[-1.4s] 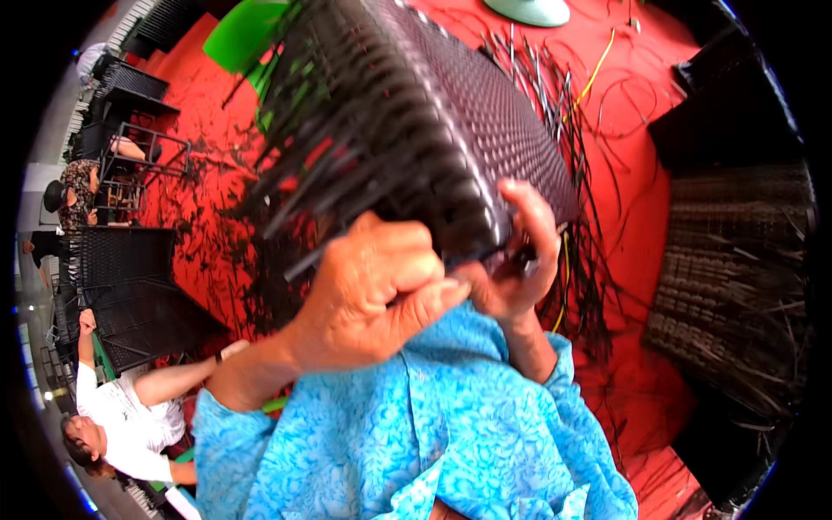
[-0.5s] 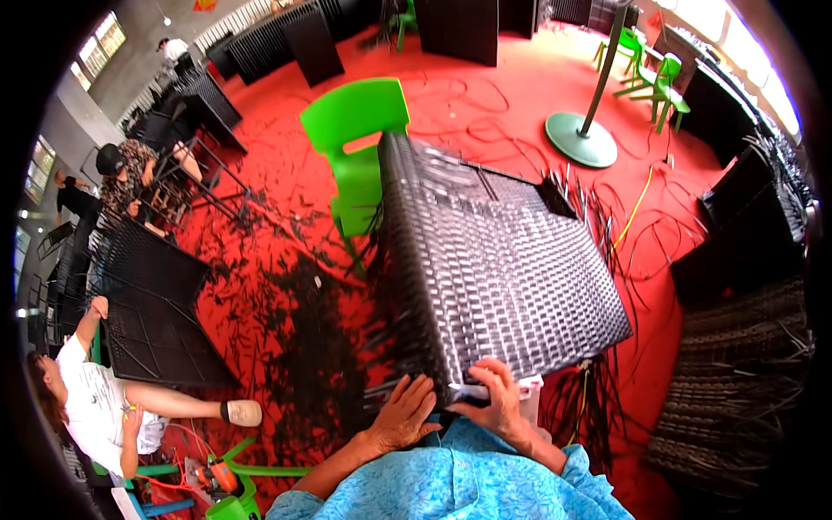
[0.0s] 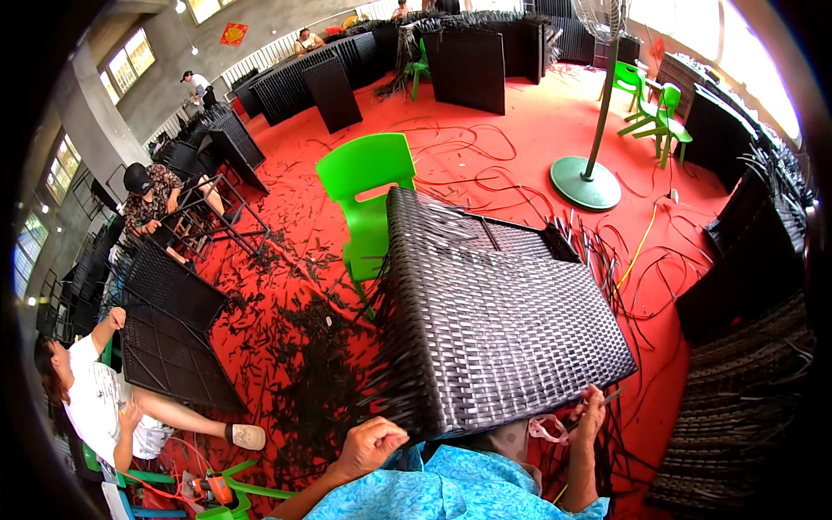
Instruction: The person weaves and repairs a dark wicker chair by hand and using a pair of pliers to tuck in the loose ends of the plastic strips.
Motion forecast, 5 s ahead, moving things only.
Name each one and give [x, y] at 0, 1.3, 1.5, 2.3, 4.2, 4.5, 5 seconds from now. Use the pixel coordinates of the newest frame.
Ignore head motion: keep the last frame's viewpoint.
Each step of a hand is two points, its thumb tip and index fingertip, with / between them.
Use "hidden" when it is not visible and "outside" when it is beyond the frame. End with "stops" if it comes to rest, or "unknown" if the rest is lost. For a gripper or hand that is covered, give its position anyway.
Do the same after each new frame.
dark wicker chair: [501, 318] [464, 334] [445, 338] [460, 355] [480, 363] [518, 367] [518, 367]
blue metal weaving blade with pink cloth: [588, 407] [599, 423] [588, 436] [563, 430] [709, 391] [700, 280] [656, 281]
long dark plastic wicker strip: hidden hidden hidden hidden [650, 421] [630, 351] [424, 391]
left hand: [403, 434]/[401, 431] [361, 412]/[359, 385] [342, 419]/[345, 395] [313, 411]/[319, 407] [301, 374]/[295, 388] [486, 330]/[499, 322] [313, 275]/[315, 301]
right hand: [599, 390]/[590, 384] [594, 397]/[587, 414] [591, 403]/[584, 424] [554, 420]/[548, 445] [720, 390]/[716, 383] [710, 306]/[707, 295] [660, 284]/[658, 268]

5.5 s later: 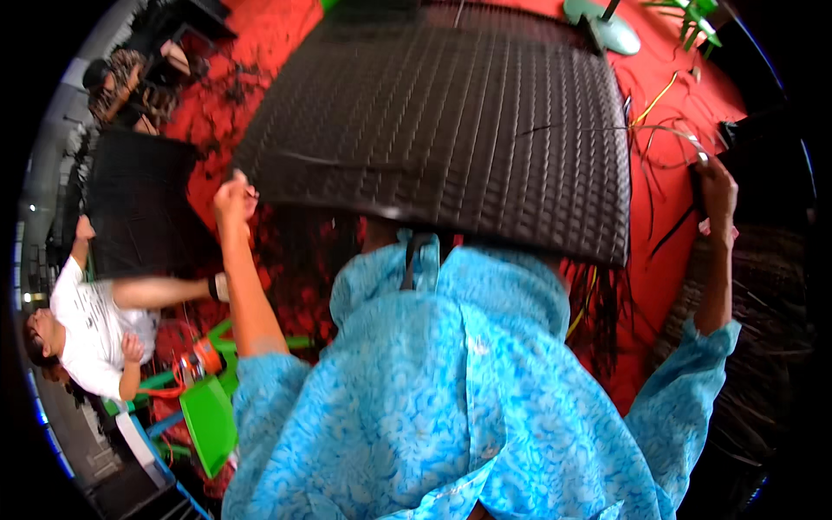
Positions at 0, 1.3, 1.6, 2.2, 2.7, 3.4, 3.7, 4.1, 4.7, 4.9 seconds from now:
dark wicker chair: [449, 123] [449, 123] [449, 123] [442, 154] [454, 136] [448, 155] [457, 161] stops
blue metal weaving blade with pink cloth: [699, 152] [512, 212] [472, 211] [590, 237] [643, 246] [644, 236] [639, 254] [510, 246] [498, 237] [498, 242]
long dark plastic wicker strip: [351, 195] [364, 234] [276, 201] [280, 215] [402, 217] [387, 213] [391, 212] [415, 214] [463, 224] [467, 234]
left hand: [241, 171]/[248, 180] [281, 170]/[278, 148] [464, 200]/[474, 189] [382, 229]/[378, 234] [387, 215]/[382, 210] [381, 208]/[377, 206] [378, 209]/[371, 209] [405, 208]/[416, 187] [452, 221]/[456, 209] [448, 225]/[461, 212]
right hand: [702, 156]/[704, 149] [537, 205]/[520, 187] [492, 195]/[476, 178] [583, 241]/[595, 221] [625, 232]/[634, 220] [623, 225]/[628, 217] [628, 269]/[632, 257] [538, 264]/[528, 243] [535, 264]/[515, 236] [536, 263]/[517, 236]

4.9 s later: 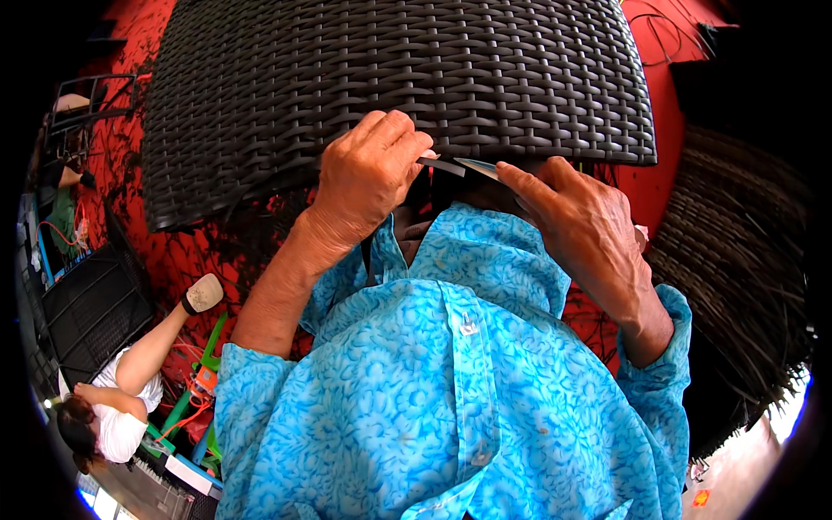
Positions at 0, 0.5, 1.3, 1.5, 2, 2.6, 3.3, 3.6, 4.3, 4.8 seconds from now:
blue metal weaving blade with pink cloth: [486, 169] [481, 163] [524, 170] [510, 155] [484, 150] [489, 141] [553, 170] stops
red-handled cutting pliers: [571, 140] [571, 140] [571, 140] [571, 140] [571, 140] [571, 140] [571, 140] [571, 140] [553, 141] [627, 159]
long dark plastic wicker strip: [441, 165] [446, 169] [412, 140] [411, 115] [430, 134] [419, 151] [455, 240] [431, 233] [326, 192] [353, 148]
left hand: [410, 156]/[427, 137] [421, 153]/[427, 139] [424, 141]/[416, 127] [425, 127]/[410, 120] [425, 114]/[414, 120] [403, 156]/[382, 157] [438, 245]/[443, 232] [434, 231]/[432, 223] [322, 191]/[313, 192] [358, 148]/[348, 155]
right hand: [545, 197]/[514, 162] [532, 197]/[521, 161] [558, 193]/[580, 173] [552, 152]/[576, 147] [522, 135]/[544, 128] [525, 127]/[546, 121] [476, 259]/[486, 246] [560, 260]/[541, 263] [534, 142]/[530, 152] [621, 179]/[620, 168]

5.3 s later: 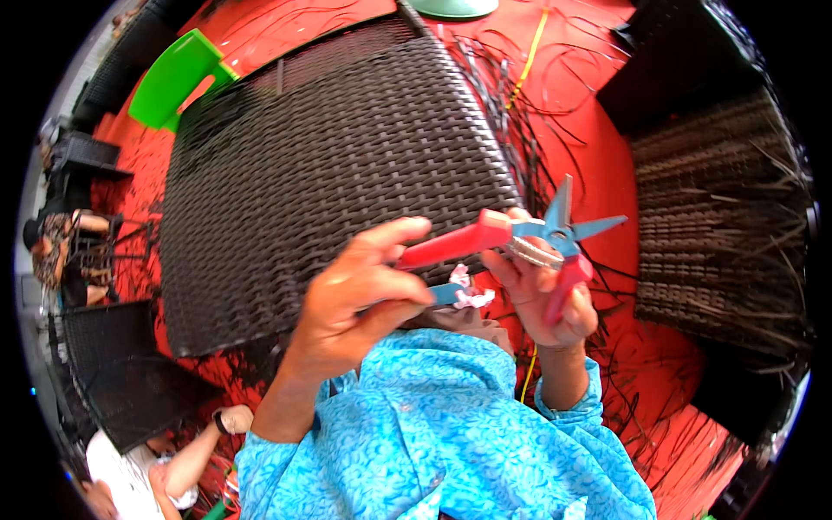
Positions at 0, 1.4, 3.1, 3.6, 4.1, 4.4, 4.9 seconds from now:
red-handled cutting pliers: [546, 238] [406, 283] [562, 233] stops
long dark plastic wicker strip: [377, 292] [379, 275] hidden [196, 276] [432, 183] [560, 125] [476, 142]
left hand: [423, 308]/[424, 292] [375, 292]/[370, 291] unknown
right hand: [580, 293]/[531, 226] [414, 353]/[385, 275] [380, 303]/[363, 239] [290, 322]/[275, 319] outside [663, 79]/[657, 69] [668, 114]/[657, 105]

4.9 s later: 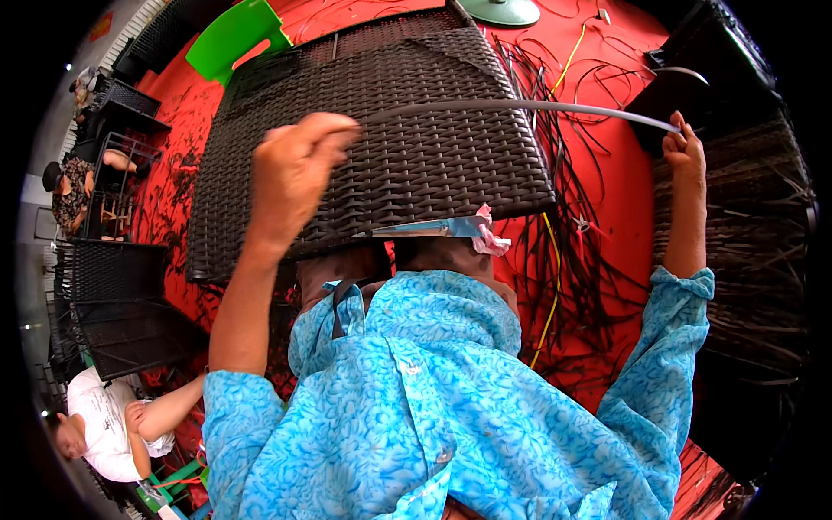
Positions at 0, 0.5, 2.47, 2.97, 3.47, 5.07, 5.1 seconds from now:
blue metal weaving blade with pink cloth: [435, 227] [435, 227] [435, 227] [435, 227] [415, 229] [409, 232] [409, 232]
long dark plastic wicker strip: [507, 105] [457, 204] [180, 206] [168, 297] [299, 164] stops
left hand: [342, 129]/[351, 123] [245, 235]/[254, 215] [51, 177]/[59, 164] unknown
right hand: [683, 116]/[673, 107] [637, 178]/[629, 173] [311, 222]/[311, 215] [281, 298]/[257, 270] [448, 233]/[444, 221] unknown

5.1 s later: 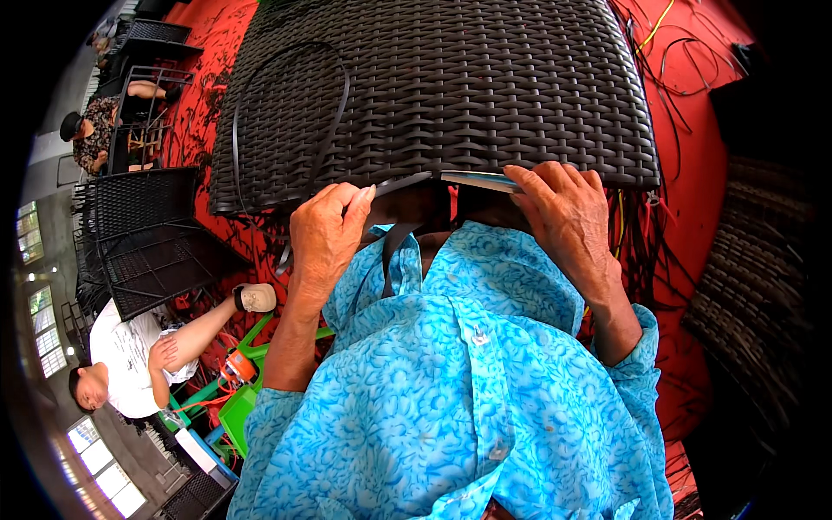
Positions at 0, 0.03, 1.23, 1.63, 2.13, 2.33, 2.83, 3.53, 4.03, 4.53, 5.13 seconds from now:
blue metal weaving blade with pink cloth: [485, 180] [485, 180] [484, 182] [485, 182] [485, 181] [487, 180] [489, 179] [515, 185] [566, 203] [546, 201] [543, 199]
long dark plastic wicker strip: [346, 88] [346, 87] [282, 141] [293, 125] [292, 134] [287, 129] [284, 131] [319, 60] [420, 82] [341, 75] [399, 92]
left hand: [368, 186]/[358, 196] [369, 185]/[358, 196] [385, 174]/[371, 172] [391, 173]/[381, 165] [405, 180]/[396, 176] [410, 171]/[399, 170] [417, 165]/[404, 165] [443, 180]/[453, 163] [467, 177]/[467, 174] [426, 103]/[439, 114] [482, 150]/[480, 139]

